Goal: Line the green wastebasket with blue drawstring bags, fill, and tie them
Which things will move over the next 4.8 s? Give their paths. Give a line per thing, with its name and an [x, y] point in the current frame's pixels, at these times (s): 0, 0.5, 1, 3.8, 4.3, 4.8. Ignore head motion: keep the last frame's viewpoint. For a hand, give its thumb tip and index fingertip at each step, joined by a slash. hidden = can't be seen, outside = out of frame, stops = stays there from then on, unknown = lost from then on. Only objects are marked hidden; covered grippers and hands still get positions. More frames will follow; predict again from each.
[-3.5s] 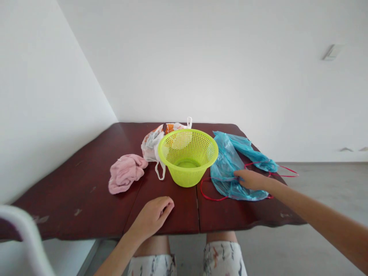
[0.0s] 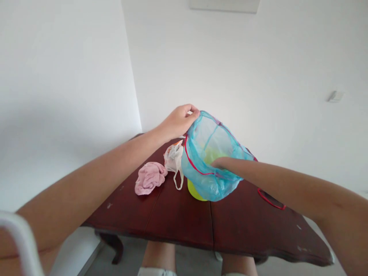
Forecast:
blue drawstring trash bag: [214, 159] [212, 172] [211, 167] [218, 172] [220, 160] [214, 162]
left hand: [199, 112]/[198, 117] [217, 165]/[210, 172] [213, 171]/[209, 156] [213, 161]/[211, 146] [195, 150]/[203, 141] [196, 150]/[195, 148]

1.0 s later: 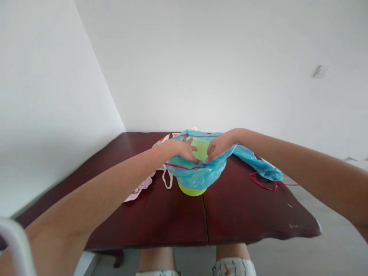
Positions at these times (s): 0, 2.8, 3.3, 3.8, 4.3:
blue drawstring trash bag: [199, 161] [205, 167] [208, 152] [202, 155] [199, 158]
left hand: [201, 166]/[197, 149] [200, 155]/[198, 138] [180, 145]/[189, 133] [181, 145]/[181, 142] [175, 146]/[174, 149]
right hand: [207, 165]/[216, 163] [215, 183]/[243, 196] [228, 181]/[233, 173] [222, 156]/[231, 158] unknown

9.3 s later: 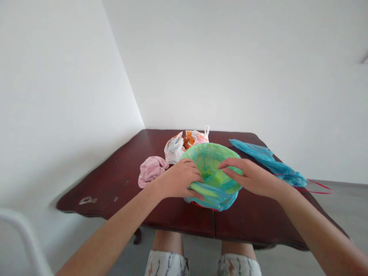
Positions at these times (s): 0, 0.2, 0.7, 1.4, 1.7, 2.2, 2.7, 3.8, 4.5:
crumpled white and orange plastic bag: [175, 148] [175, 148] [175, 145] [169, 128] [223, 126] [220, 171] [219, 173] [218, 177] [213, 178]
left hand: [205, 202]/[203, 185] [187, 180]/[196, 163] [195, 142]/[187, 133] [175, 130]/[163, 119] [203, 146]/[203, 125] [211, 189]/[215, 187] unknown
right hand: [224, 170]/[224, 168] [277, 184]/[267, 182] [256, 212]/[254, 207] [257, 213]/[254, 207] [257, 213]/[255, 207] [258, 213]/[255, 207] [258, 214]/[254, 206] [258, 214]/[255, 206] [259, 188]/[249, 174]

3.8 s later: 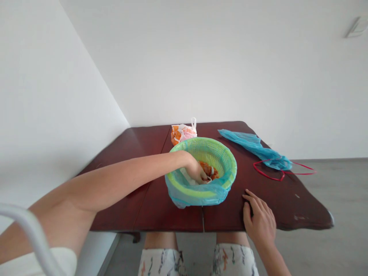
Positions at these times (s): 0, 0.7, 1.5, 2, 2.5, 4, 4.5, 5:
blue drawstring trash bag: [201, 176] [200, 174] [199, 177] [194, 182] [194, 189] [195, 169] stops
green mesh wastebasket: [201, 171] [200, 170] [189, 178] stops
crumpled white and orange plastic bag: [202, 173] [190, 176] stops
left hand: [208, 183]/[212, 181] [182, 206]/[183, 227] [157, 186]/[162, 183] [164, 196]/[167, 195] [170, 215]/[176, 215] [163, 150]/[168, 159] [175, 144]/[180, 151] unknown
right hand: [246, 203]/[243, 196] [244, 180]/[235, 166] [252, 206]/[239, 193] [225, 178]/[225, 184] [232, 185]/[225, 185] [226, 165]/[225, 163] [221, 149]/[216, 154] [219, 150]/[218, 144]

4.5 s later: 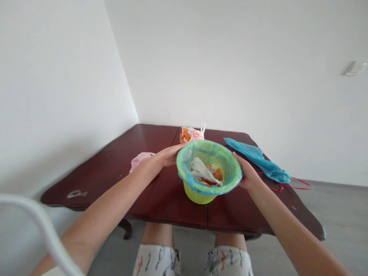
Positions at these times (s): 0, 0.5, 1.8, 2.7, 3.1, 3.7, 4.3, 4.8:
blue drawstring trash bag: [209, 169] [207, 168] [209, 165] [208, 162] [209, 162] [210, 161] [210, 165] [210, 165]
right hand: [230, 153]/[225, 157] [229, 154]/[228, 149] unknown

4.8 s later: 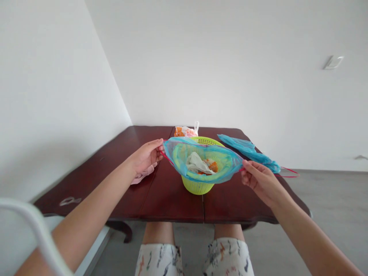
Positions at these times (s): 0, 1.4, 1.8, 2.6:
blue drawstring trash bag: [202, 160] [207, 154] [208, 154] [204, 166]
left hand: [166, 141]/[163, 147] [133, 128]/[140, 119] [147, 130]/[146, 119] [163, 134]/[173, 139]
right hand: [242, 162]/[243, 169] [282, 141]/[279, 155] [279, 143]/[281, 145] [245, 152]/[233, 153]

